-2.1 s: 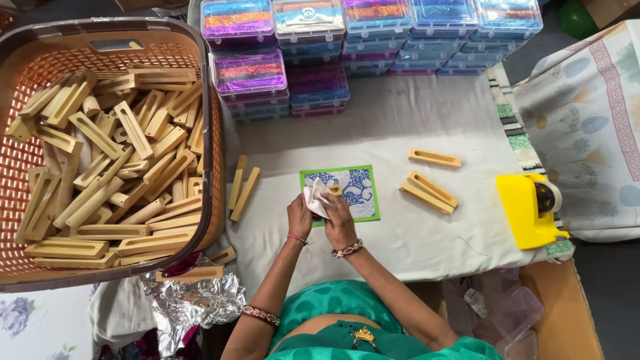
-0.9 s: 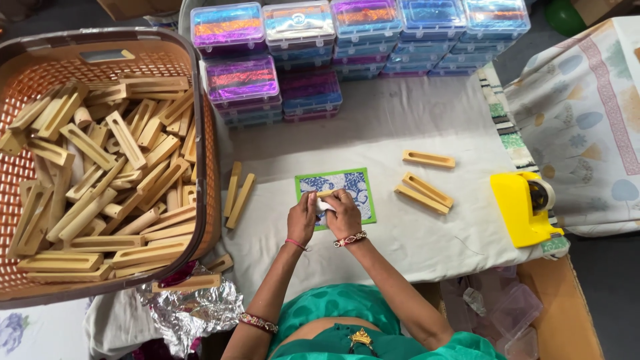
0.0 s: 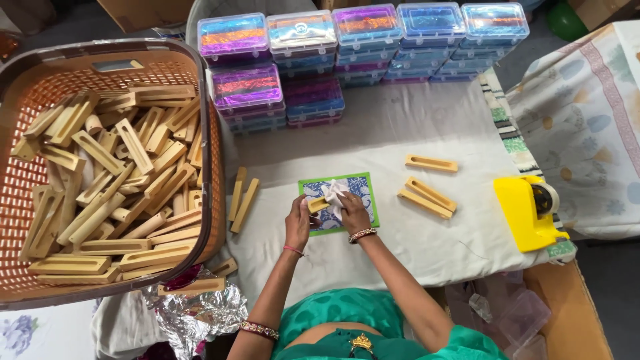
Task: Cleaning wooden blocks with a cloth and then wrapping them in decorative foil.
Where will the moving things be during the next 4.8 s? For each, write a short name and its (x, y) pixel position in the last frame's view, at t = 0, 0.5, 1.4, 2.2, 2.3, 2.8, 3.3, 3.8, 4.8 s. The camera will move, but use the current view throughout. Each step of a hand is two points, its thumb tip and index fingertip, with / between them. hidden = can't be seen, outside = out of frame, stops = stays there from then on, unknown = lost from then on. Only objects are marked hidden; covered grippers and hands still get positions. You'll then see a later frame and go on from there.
white cloth: (335, 194) (335, 192) (337, 194) (375, 222) (380, 221) (361, 217) (372, 222) (375, 215) (374, 217)
slotted wooden block: (323, 203) (320, 201) (318, 198) (393, 193) (410, 195) (437, 193) (426, 169) stops
slotted wooden block: (245, 205) (245, 205) (245, 205) (245, 205) (245, 205) (245, 205) (245, 205) (245, 205) (337, 196)
left hand: (303, 200)/(308, 196) (300, 197)/(311, 198) (297, 199)/(308, 207) (372, 207)/(372, 191) (387, 207)/(389, 191) (413, 200)/(420, 187) (356, 201)/(358, 187) (256, 224)/(236, 208) (326, 211)/(322, 200)
right hand: (345, 207)/(338, 195) (346, 206)/(337, 195) (347, 202)/(337, 186) (376, 232)/(378, 217) (380, 231)/(377, 218) (380, 228)/(383, 222) (387, 230)/(382, 217) (386, 223)/(381, 211) (383, 226)/(381, 213)

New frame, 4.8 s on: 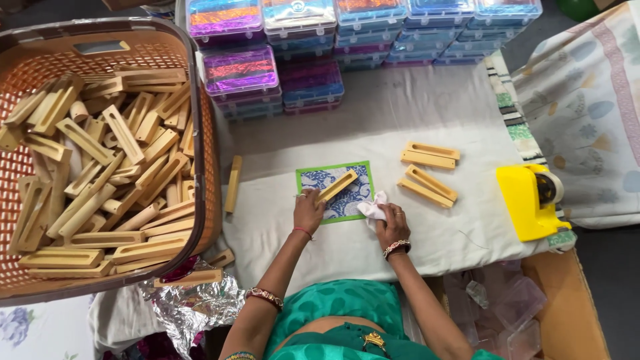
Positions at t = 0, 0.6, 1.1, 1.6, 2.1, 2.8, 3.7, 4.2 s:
white cloth: (373, 208) (361, 181) (338, 192) (347, 192) (350, 184) (346, 183) (351, 177) (346, 182)
left hand: (324, 202)/(320, 190) (322, 212)/(314, 199) stops
right hand: (382, 217)/(380, 204) (363, 190)/(359, 181) (338, 197)/(339, 191) (351, 189)/(348, 183) (354, 181)/(348, 179) (355, 184)/(347, 183) (350, 181)/(347, 180) (346, 183)/(342, 184)

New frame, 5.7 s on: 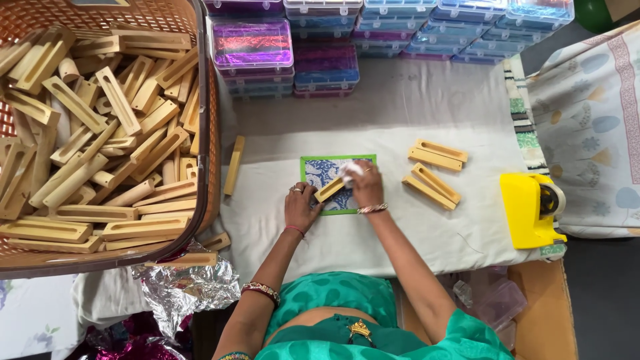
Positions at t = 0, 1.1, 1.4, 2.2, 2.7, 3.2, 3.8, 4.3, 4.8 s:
white cloth: (351, 171) (361, 160) (339, 177) (351, 163) (356, 159) (330, 176) (329, 187) (341, 175) (360, 161)
slotted wooden block: (335, 185) (340, 176) (343, 175) (332, 176) (333, 176) (338, 169) stops
left hand: (322, 206)/(315, 190) (331, 197)/(327, 184) (327, 198)/(326, 185) (312, 183)/(320, 190) (312, 183)/(319, 195) (310, 183)/(316, 191) (312, 182)/(314, 194) (312, 182)/(317, 192) (323, 186)/(329, 198)
right hand: (350, 177)/(345, 171) (366, 177)/(356, 160) (342, 196)/(330, 183) (354, 185)/(343, 165) (361, 172)/(350, 159) (336, 193)/(322, 177) (333, 206)/(319, 187) (344, 195)/(331, 177) (367, 173)/(357, 156)

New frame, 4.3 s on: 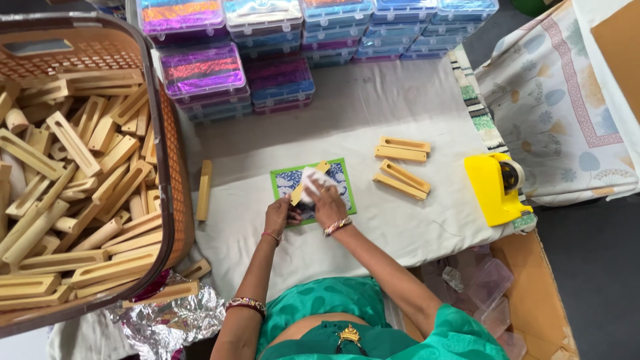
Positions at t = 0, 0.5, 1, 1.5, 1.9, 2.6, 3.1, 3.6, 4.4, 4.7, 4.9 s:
white cloth: (314, 183) (330, 166) (306, 197) (319, 159) (317, 168) (323, 159) (311, 181) (324, 160) (297, 199) (316, 163) (318, 162)
slotted wooden block: (309, 183) (314, 180) (313, 180) (315, 160) (313, 168) (308, 186) (310, 181) (304, 181) (308, 180) (305, 186) (305, 186)
left hand: (288, 194)/(294, 203) (299, 196)/(308, 207) (295, 199)/(309, 211) (305, 205)/(304, 211) (308, 194)/(301, 187) (305, 209)/(300, 202) (303, 209)/(298, 200) (307, 208)/(295, 189) (303, 207)/(300, 200) (304, 208)/(296, 189) (305, 208)/(296, 189)
right hand: (320, 202)/(304, 187) (339, 177)/(326, 161) (314, 217)/(298, 206) (326, 172)/(311, 160) (324, 187)/(308, 172) (329, 175)/(313, 161) (321, 196)/(302, 185) (333, 175)/(318, 160) (307, 214)/(290, 205) (323, 181)/(307, 168) (324, 178)/(311, 164)

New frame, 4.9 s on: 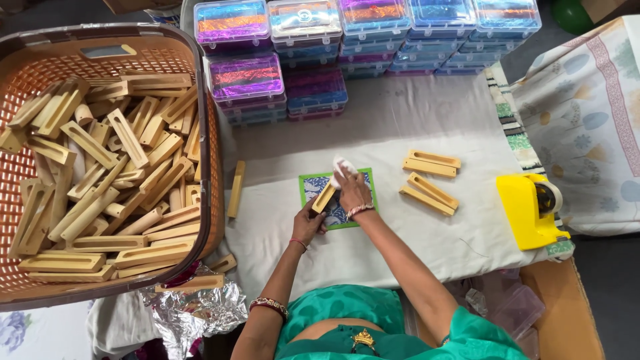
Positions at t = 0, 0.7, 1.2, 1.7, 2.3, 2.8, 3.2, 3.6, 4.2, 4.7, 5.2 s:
white cloth: (342, 171) (339, 177) (345, 185) (345, 178) (327, 200) (344, 184) (325, 208) (319, 205) (349, 180) (334, 175) (325, 195)
left hand: (325, 214)/(318, 195) (323, 215)/(318, 195) (323, 215)/(319, 195) (323, 216)/(318, 194) (322, 216)/(318, 196) (322, 217)/(318, 196) (321, 216)/(318, 195) (321, 216)/(319, 206) (319, 203)/(326, 212) (315, 204)/(326, 216) (304, 200)/(323, 217)
right hand: (346, 187)/(335, 172) (350, 187)/(337, 176) (356, 183)/(346, 182) (356, 175)/(348, 180) (331, 205)/(325, 202) (348, 184)/(340, 183) (332, 208)/(324, 199) (326, 219)/(312, 205) (356, 183)/(352, 169) (344, 190)/(333, 170) (336, 212)/(319, 193)

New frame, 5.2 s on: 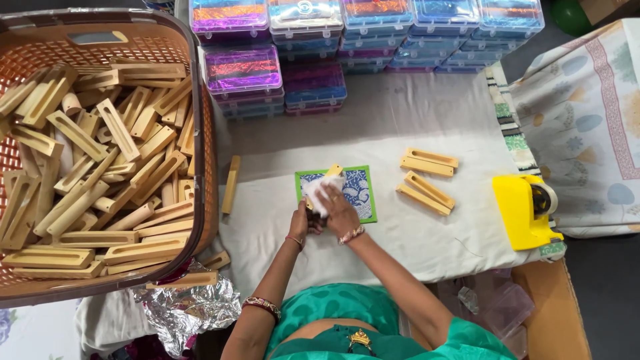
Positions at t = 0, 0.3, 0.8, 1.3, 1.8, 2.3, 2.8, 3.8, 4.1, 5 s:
white cloth: (322, 192) (329, 178) (348, 200) (339, 200) (322, 196) (318, 200) (315, 205) (311, 209) (332, 198) (347, 203)
slotted wooden block: (324, 186) (319, 194) (326, 191) (330, 192) (317, 199) (305, 206) (307, 205) (319, 197) (314, 199) (327, 194)
left hand: (301, 198)/(319, 214) (302, 199)/(313, 204) (334, 195)/(328, 181) (339, 197)/(333, 184) (326, 199)/(321, 183) (287, 205)/(296, 209) (292, 203)/(297, 207) (305, 209)/(290, 185) (303, 209)/(289, 184) (318, 199)/(299, 181)
right hand: (333, 210)/(316, 190) (345, 192)/(330, 171) (351, 204)/(357, 192) (341, 203)/(342, 193) (323, 202)/(326, 178) (321, 205)/(321, 188) (316, 215)/(315, 193) (323, 224)/(309, 198) (331, 209)/(333, 187) (357, 204)/(350, 187)

